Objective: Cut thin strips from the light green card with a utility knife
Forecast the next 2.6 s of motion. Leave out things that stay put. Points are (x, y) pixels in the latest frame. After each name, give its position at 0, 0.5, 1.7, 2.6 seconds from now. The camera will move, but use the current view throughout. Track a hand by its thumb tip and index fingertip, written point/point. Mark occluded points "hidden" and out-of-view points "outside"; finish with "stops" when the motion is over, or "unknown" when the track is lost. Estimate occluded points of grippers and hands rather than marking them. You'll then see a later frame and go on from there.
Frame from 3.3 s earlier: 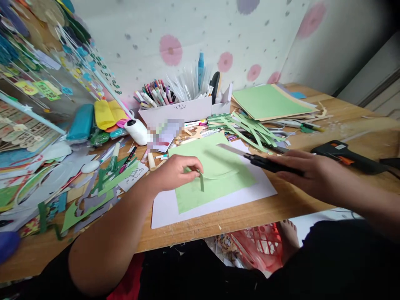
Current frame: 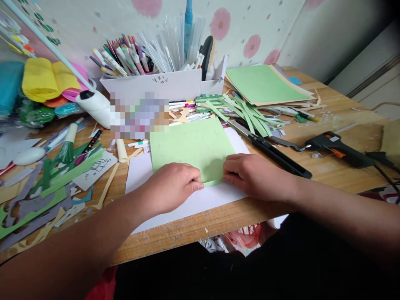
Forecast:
left hand: (201, 184)/(191, 191) (200, 183)/(188, 189) (189, 193)/(208, 190) (191, 186)/(210, 189)
right hand: (224, 175)/(235, 181) (223, 178)/(233, 181) (226, 176)/(234, 175) (231, 191)/(214, 185)

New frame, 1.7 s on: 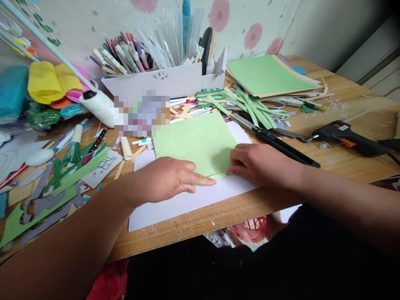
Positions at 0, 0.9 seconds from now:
right hand: (230, 170)/(238, 168) (236, 184)/(218, 179)

